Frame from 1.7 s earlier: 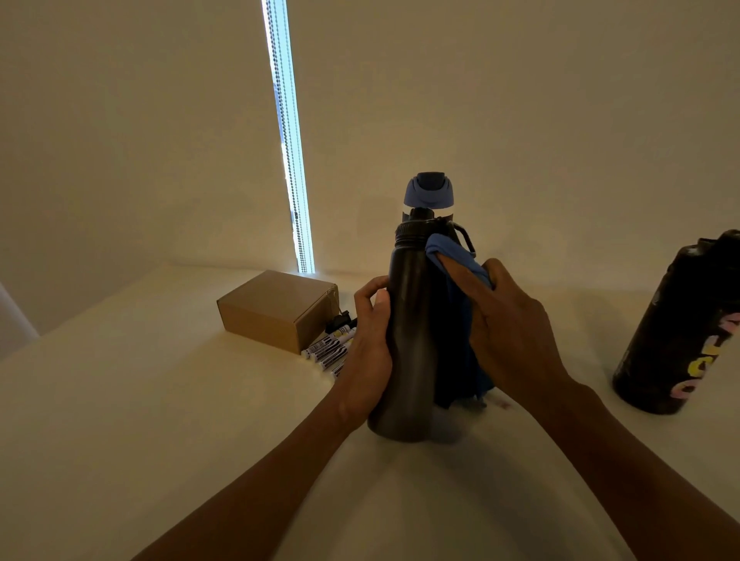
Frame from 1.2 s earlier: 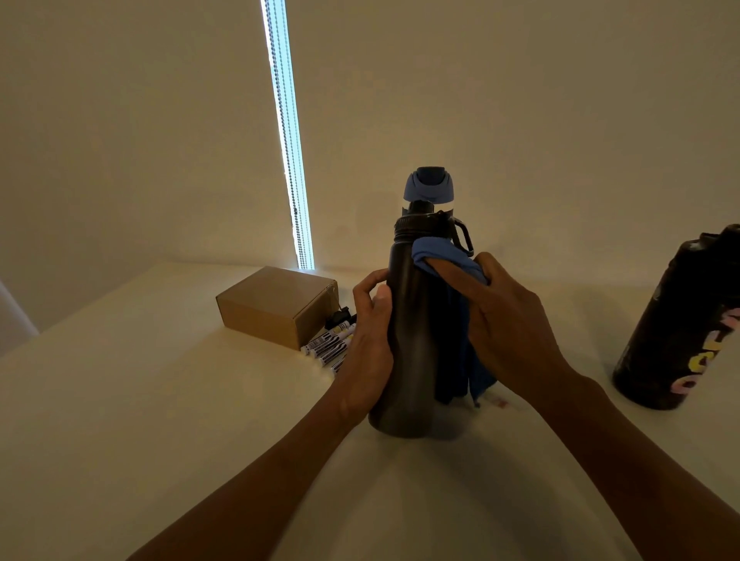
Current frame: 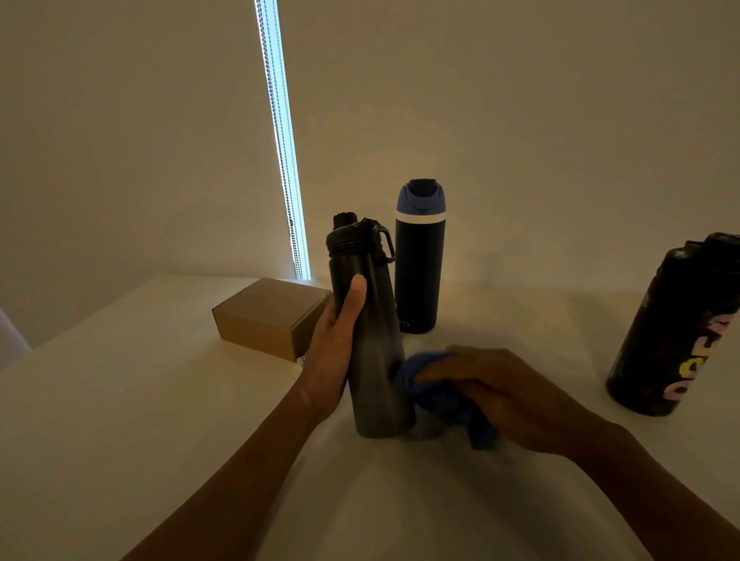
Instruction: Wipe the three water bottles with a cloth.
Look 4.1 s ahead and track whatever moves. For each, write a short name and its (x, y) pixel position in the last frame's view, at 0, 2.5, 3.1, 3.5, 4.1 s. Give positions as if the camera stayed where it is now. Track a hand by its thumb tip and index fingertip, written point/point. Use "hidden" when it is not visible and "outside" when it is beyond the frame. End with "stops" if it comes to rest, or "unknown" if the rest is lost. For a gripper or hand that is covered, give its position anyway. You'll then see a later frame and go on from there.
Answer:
blue cloth: (445, 397) (445, 364) (442, 356) (441, 362) (436, 362)
left hand: (366, 282)/(372, 287) (355, 292)/(376, 287) (367, 301)/(384, 298) unknown
right hand: (451, 375)/(417, 376) (456, 316)/(429, 286) (443, 293)/(441, 293) (459, 310)/(422, 278) (421, 317)/(422, 292)

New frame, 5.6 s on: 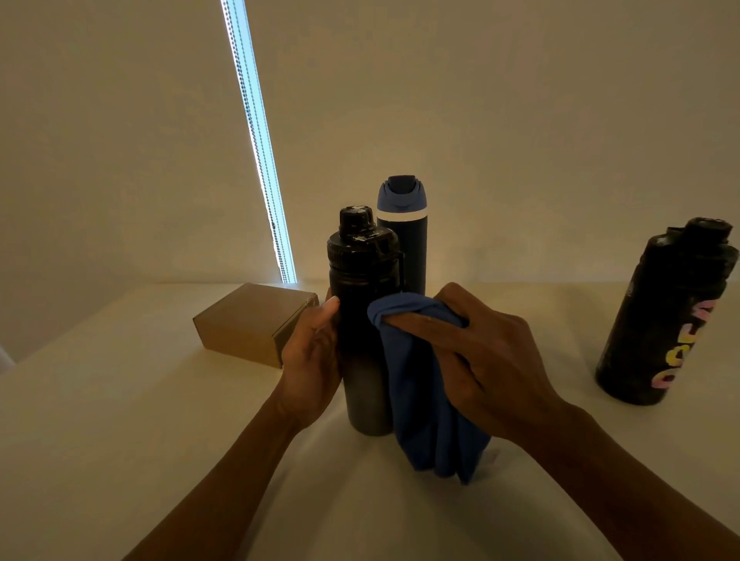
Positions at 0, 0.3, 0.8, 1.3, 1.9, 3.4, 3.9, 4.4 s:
blue cloth: (425, 387) (432, 392) (427, 384) (428, 385) (438, 341) (438, 324) (433, 336) (428, 348)
left hand: (347, 304)/(364, 299) (348, 307)/(361, 295) (352, 308)/(368, 300) (369, 317)/(367, 284) (376, 320)/(361, 275) (355, 312)/(375, 318) unknown
right hand: (435, 322)/(418, 317) (446, 321)/(431, 322) (442, 330)/(410, 311) (447, 325)/(424, 312) (469, 299)/(462, 254) (455, 248)/(432, 228) unknown

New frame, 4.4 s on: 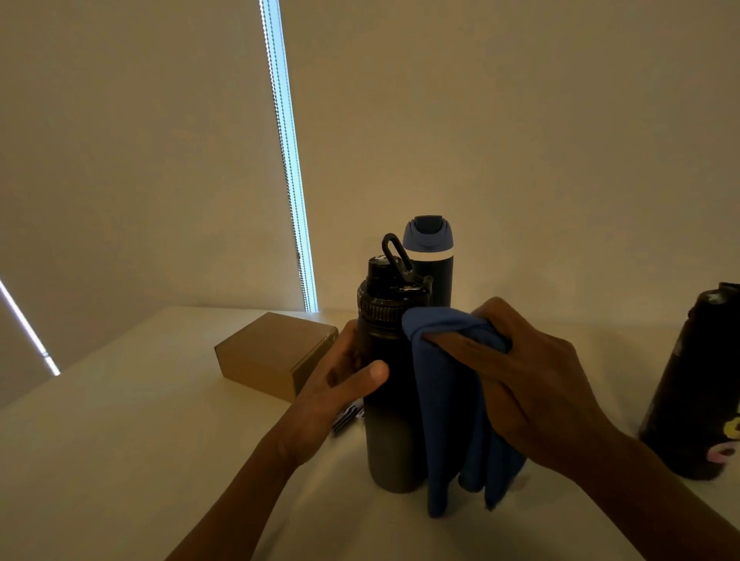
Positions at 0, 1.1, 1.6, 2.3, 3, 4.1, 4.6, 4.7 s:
black and gray gradient water bottle: (394, 377) (393, 379) (396, 379) (395, 377) (400, 377) (409, 377) stops
blue cloth: (453, 405) (452, 396) (462, 399) (458, 410) (462, 389) (474, 401) (481, 402) (478, 412)
left hand: (395, 367)/(386, 321) (377, 363)/(382, 327) (386, 361)/(382, 329) (385, 361)/(380, 327) (393, 361)/(383, 319) (393, 359)/(392, 327) (404, 356)/(397, 328) (406, 357)/(397, 324)
right hand: (466, 364)/(445, 333) (461, 318)/(440, 284) (466, 332)/(447, 299) (470, 332)/(434, 313) (469, 310)/(438, 289) (481, 327)/(437, 310) (474, 316)/(447, 307) (466, 334)/(438, 334)

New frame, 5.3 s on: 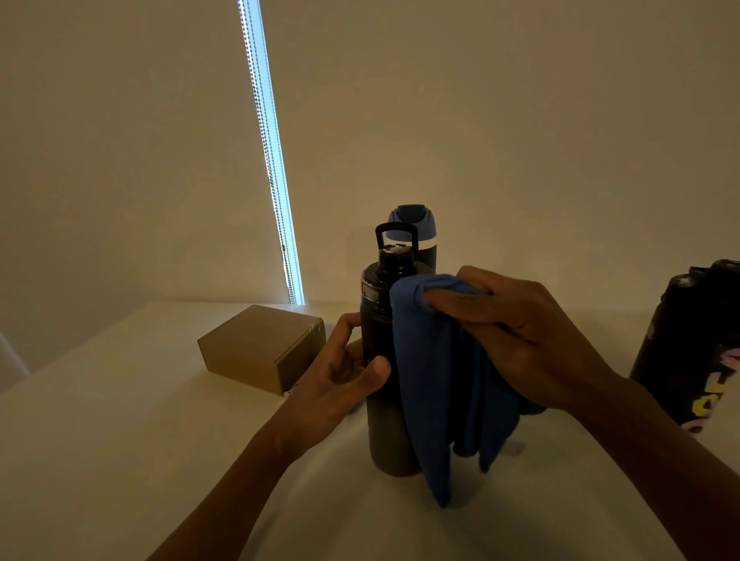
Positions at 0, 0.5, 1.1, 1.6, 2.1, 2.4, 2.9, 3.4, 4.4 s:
blue cloth: (447, 382) (456, 395) (462, 387) (471, 384) (476, 363) (467, 369) (457, 389) (452, 402) (437, 372)
left hand: (382, 362)/(377, 317) (380, 353)/(378, 321) (395, 357)/(382, 309) (399, 357)/(384, 307) (385, 348)/(379, 309) (392, 362)/(376, 310) (395, 371)/(387, 326) (376, 359)/(383, 329) (382, 359)/(360, 299)
right hand: (456, 306)/(425, 289) (463, 315)/(426, 301) (473, 307)/(439, 290) (477, 302)/(447, 286) (491, 274)/(454, 266) (463, 281)/(428, 266) (462, 311)/(428, 297) (469, 325)/(438, 306) (455, 315)/(434, 291)

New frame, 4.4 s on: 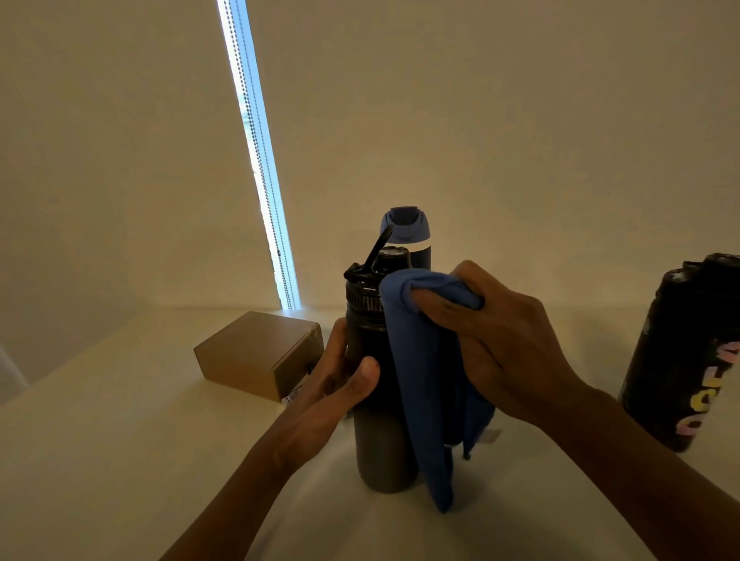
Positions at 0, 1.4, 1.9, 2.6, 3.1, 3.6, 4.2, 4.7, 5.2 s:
black and gray gradient water bottle: (380, 374) (382, 375) (386, 376) (397, 375) (393, 377) (388, 374) (389, 374) (394, 372) (390, 368)
blue cloth: (432, 376) (439, 395) (461, 382) (470, 361) (450, 369) (442, 385) (452, 390) (474, 382) (455, 404)
left hand: (376, 366)/(354, 304) (369, 344)/(367, 312) (379, 352)/(365, 307) (389, 355)/(370, 306) (378, 359)/(364, 304) (367, 366)/(366, 324) (379, 356)/(361, 309) (385, 370)/(371, 313) (393, 375)/(358, 311)
right hand: (448, 318)/(427, 295) (454, 319)/(414, 299) (473, 290)/(437, 270) (466, 265)/(427, 266) (442, 294)/(411, 283) (446, 318)/(417, 309) (428, 340)/(432, 336) (461, 313)/(445, 322) (451, 332)/(402, 321)

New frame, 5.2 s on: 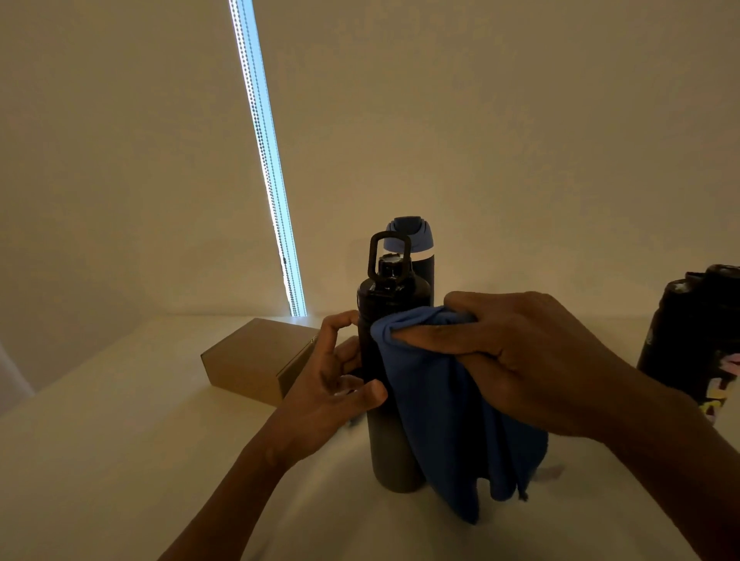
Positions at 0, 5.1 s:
blue cloth: (456, 411) (420, 408)
right hand: (451, 340)/(403, 328) (407, 358)/(371, 325)

